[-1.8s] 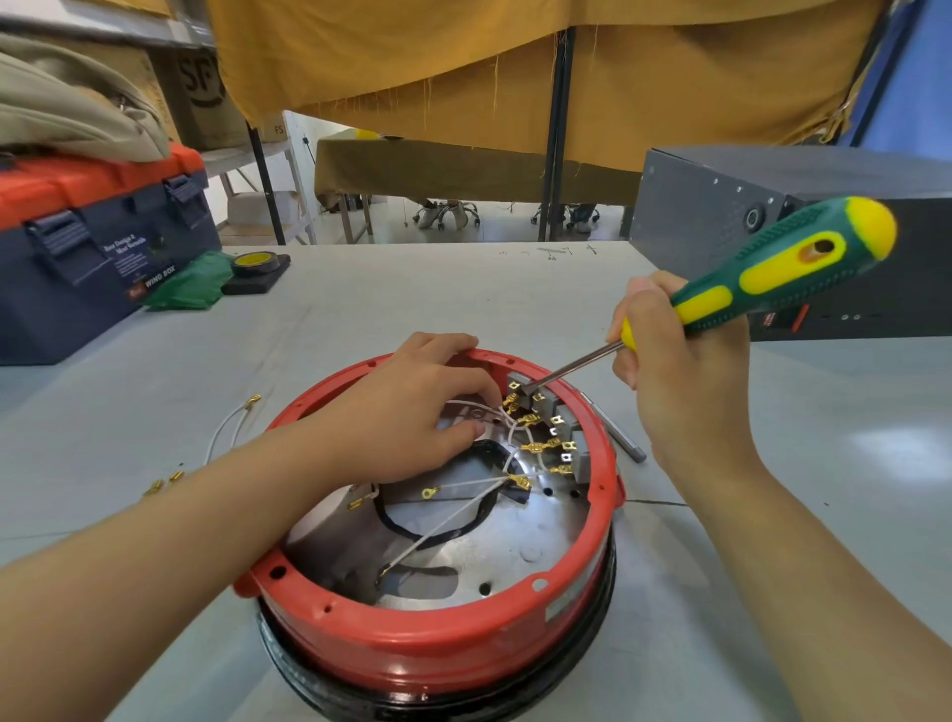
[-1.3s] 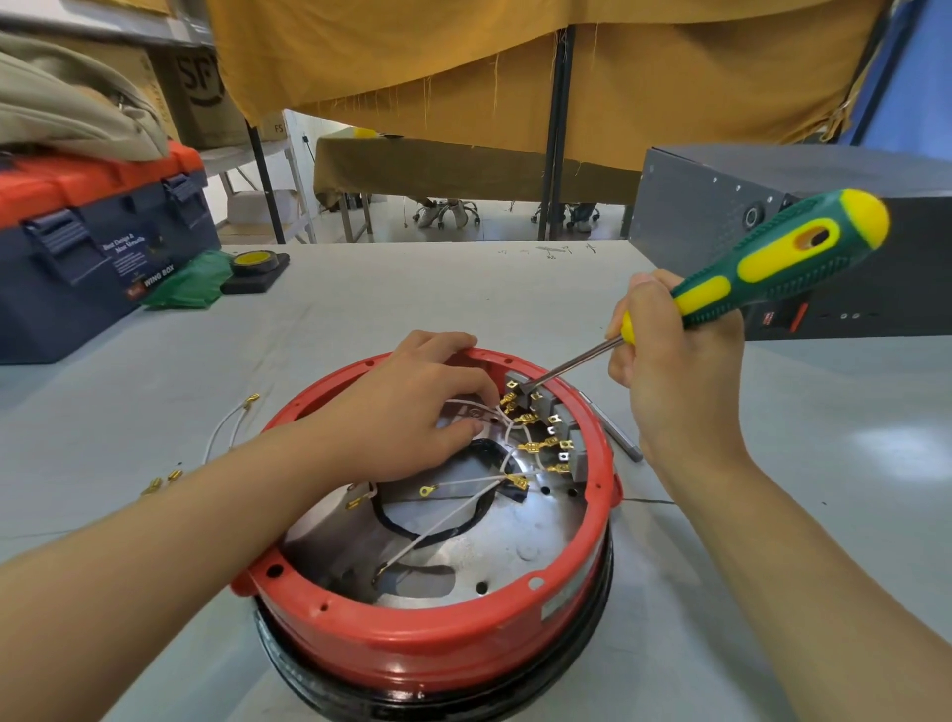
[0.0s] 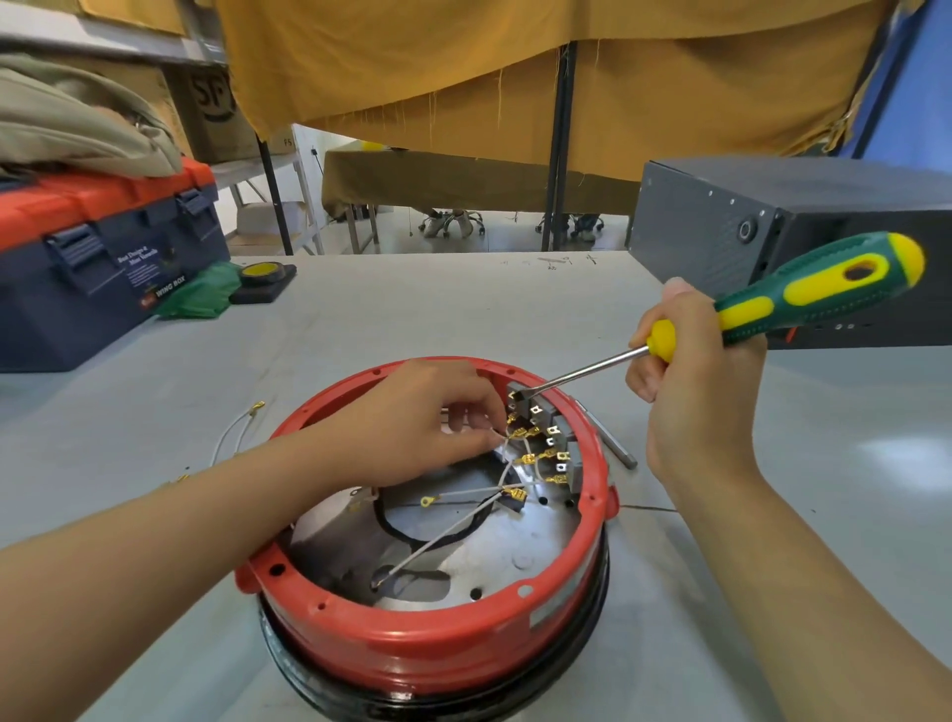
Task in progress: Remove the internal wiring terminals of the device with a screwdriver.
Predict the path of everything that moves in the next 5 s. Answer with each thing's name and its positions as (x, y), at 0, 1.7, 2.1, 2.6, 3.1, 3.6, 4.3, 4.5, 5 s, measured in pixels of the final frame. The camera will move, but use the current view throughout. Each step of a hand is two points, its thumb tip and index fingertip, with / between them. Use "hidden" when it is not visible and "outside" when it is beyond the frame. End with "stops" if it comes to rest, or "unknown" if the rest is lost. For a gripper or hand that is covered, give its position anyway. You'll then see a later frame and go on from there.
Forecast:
green and yellow screwdriver: (736, 317) (608, 377) (604, 376) (602, 374) (599, 372) (589, 373) (688, 325) stops
round red and black appliance base: (431, 527) (431, 527) (431, 527) (431, 527) (431, 527) (429, 515) (412, 526) (404, 530) (413, 519)
short white wire with brass terminals: (455, 424) (239, 401) (136, 514) (146, 539) (176, 601) (176, 601) (176, 601) (176, 601) hidden
left hand: (504, 435)/(507, 428) (324, 331)/(319, 315) (165, 449)/(173, 437) (152, 481)/(164, 466) (233, 433)/(248, 411) (458, 435)/(458, 337) (438, 418)/(383, 375) (487, 471)/(500, 357) (493, 462)/(500, 347)
right hand: (666, 285)/(650, 337) (534, 352)/(536, 356) (534, 347)/(535, 347) unknown

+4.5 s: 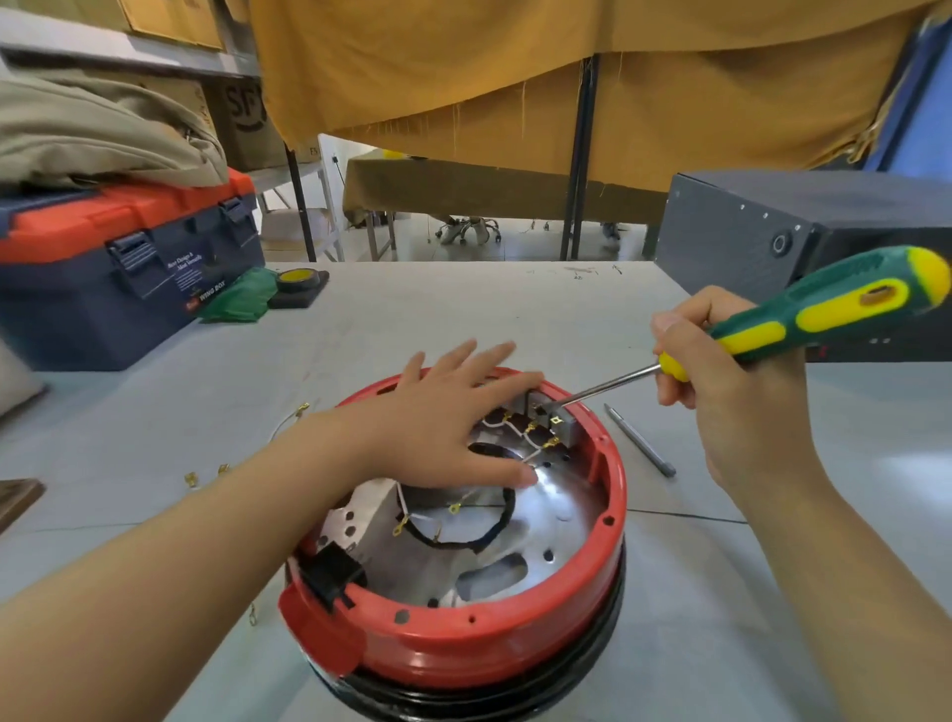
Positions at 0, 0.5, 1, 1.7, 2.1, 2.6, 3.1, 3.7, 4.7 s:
green and yellow screwdriver: (750, 339) (742, 342) (717, 358) (722, 359) (712, 371) (734, 346) stops
left hand: (536, 475)/(544, 366) (540, 467)/(543, 356) (535, 460)/(540, 355) (532, 460)/(541, 356) (535, 462)/(544, 356) (535, 462)/(544, 356) (531, 448)/(541, 396) (530, 450)/(549, 420) (530, 451)/(548, 421)
right hand: (656, 312)/(668, 355) (648, 324)/(657, 376) (628, 341)/(645, 386) (639, 338)/(649, 389) (612, 351)/(638, 393) (648, 333)/(656, 378) (647, 333)/(654, 380) (650, 334)/(661, 379) (659, 335)/(658, 388)

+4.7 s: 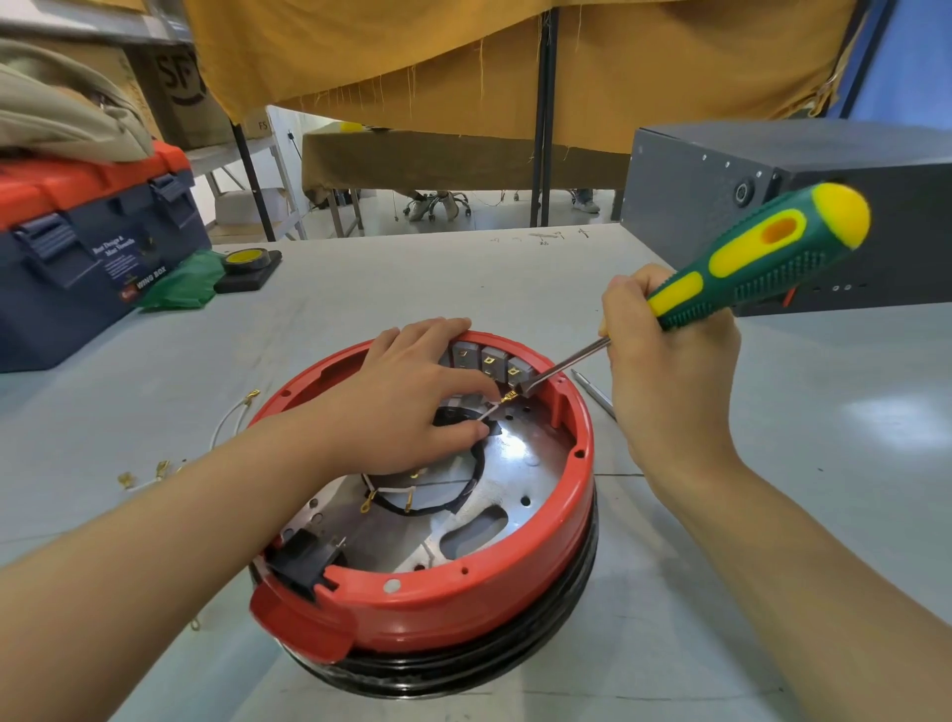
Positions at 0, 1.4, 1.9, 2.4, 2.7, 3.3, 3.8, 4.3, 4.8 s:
green and yellow screwdriver: (692, 289) (711, 282) (675, 287) (637, 291) (626, 306) (651, 276) (631, 305) (654, 281) (654, 310)
left hand: (491, 422)/(510, 390) (489, 430)/(497, 356) (503, 419)/(505, 327) (497, 414)/(508, 330) (498, 418)/(508, 329) (494, 415)/(489, 368) (494, 424)/(501, 387) stops
right hand: (615, 288)/(617, 344) (623, 261)/(623, 325) (586, 276)/(594, 331) (551, 287)/(576, 330) (537, 300)/(562, 337) (574, 272)/(588, 331) (540, 302)/(568, 340) (568, 283)/(583, 331) (558, 319)/(581, 347)

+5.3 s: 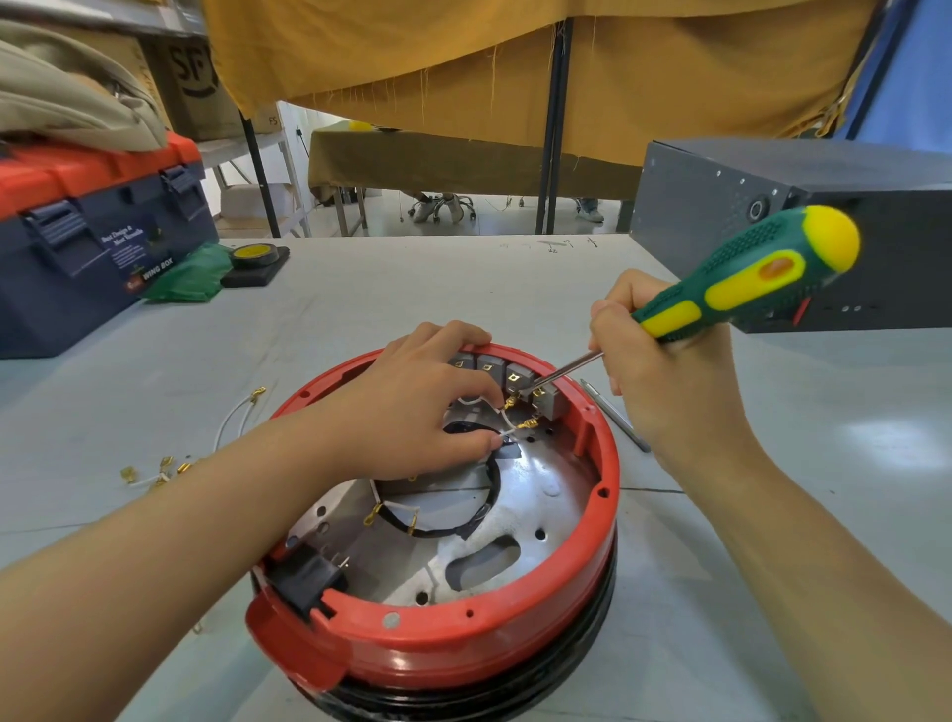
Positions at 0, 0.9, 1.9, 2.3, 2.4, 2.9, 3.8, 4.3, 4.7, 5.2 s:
green and yellow screwdriver: (684, 311) (693, 302) (684, 300) (677, 296) (676, 292) (664, 307) (658, 337) (673, 319) (686, 298) (689, 299)
right hand: (593, 308)/(608, 347) (605, 295)/(626, 347) (569, 315)/(607, 330) (583, 306)/(616, 335) (583, 304)/(617, 339) (581, 310)/(615, 354) (555, 350)/(584, 363) (572, 337)/(605, 354) (592, 316)/(622, 346) (595, 319)/(633, 350)

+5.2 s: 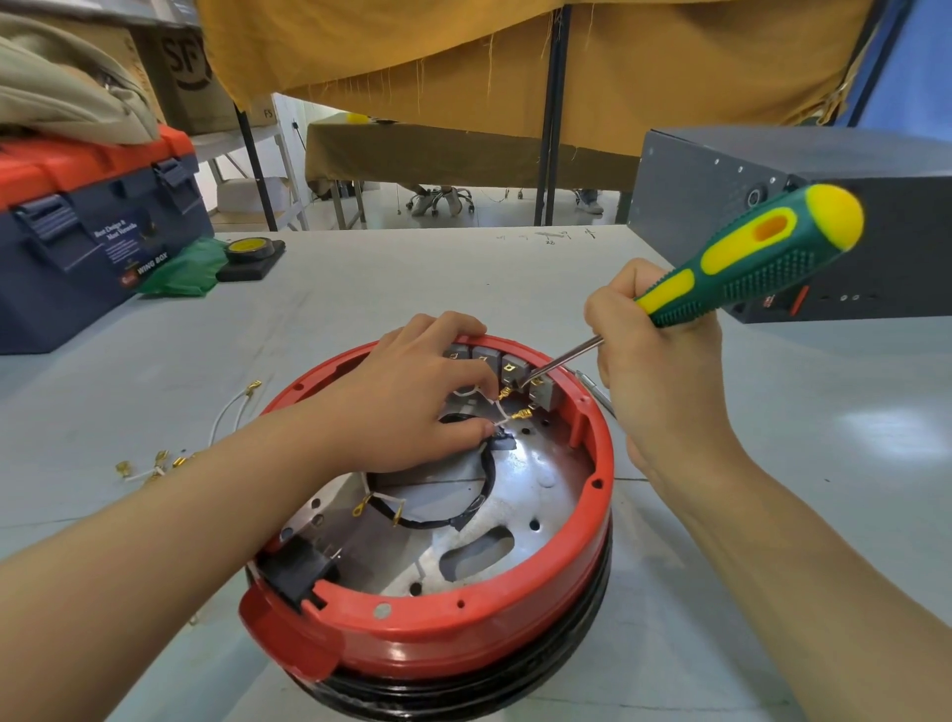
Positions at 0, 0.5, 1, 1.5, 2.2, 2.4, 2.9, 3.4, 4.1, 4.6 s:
green and yellow screwdriver: (683, 287) (678, 300) (675, 279) (669, 286) (622, 236) (620, 216) (616, 210) (598, 211) (652, 242) (613, 266)
right hand: (588, 308)/(627, 340) (580, 319)/(613, 342) (578, 310)/(606, 328) (576, 309)/(614, 337) (541, 282)/(577, 293) (540, 264)/(584, 276) (539, 255)/(584, 268) (533, 250)/(567, 267) (561, 279)/(596, 299) (546, 294)/(588, 317)

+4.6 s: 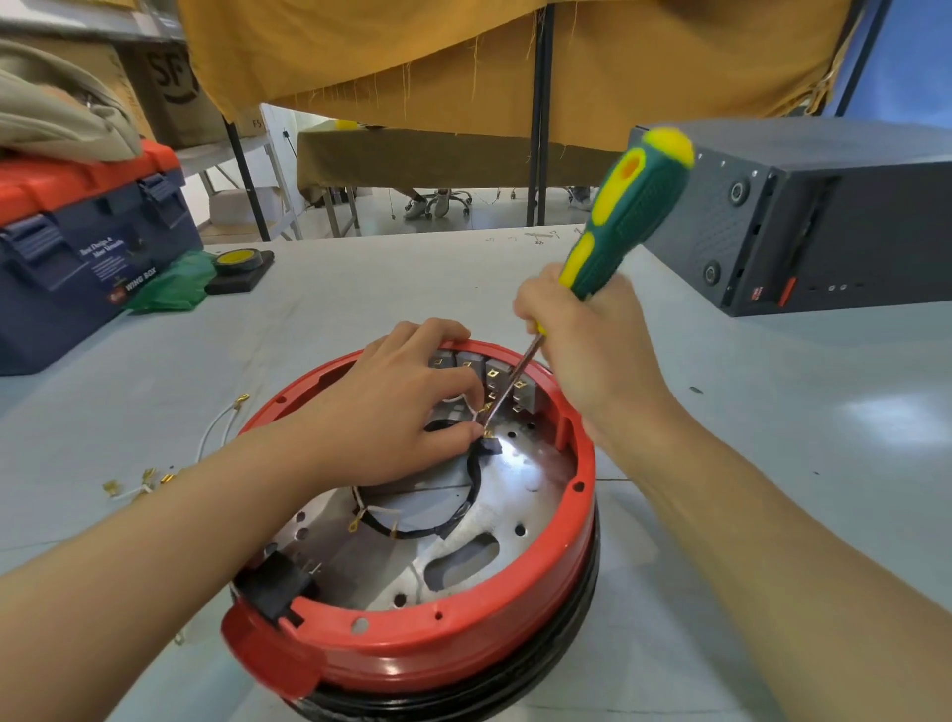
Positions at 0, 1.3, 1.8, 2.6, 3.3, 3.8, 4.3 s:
green and yellow screwdriver: (588, 268) (654, 261) (671, 237) (638, 273) (637, 273) (642, 261) (642, 270)
round red and black appliance base: (414, 515) (419, 506) (433, 505) stops
left hand: (489, 426)/(489, 403) (463, 429)/(451, 328) (485, 428)/(487, 330) (487, 419)/(495, 337) (490, 433)/(505, 393) stops
right hand: (523, 298)/(565, 320) (569, 287)/(567, 305) (591, 222)/(613, 267) (562, 273)/(585, 294) (558, 275)/(600, 301) (575, 255)/(602, 296) (563, 272)/(598, 301)

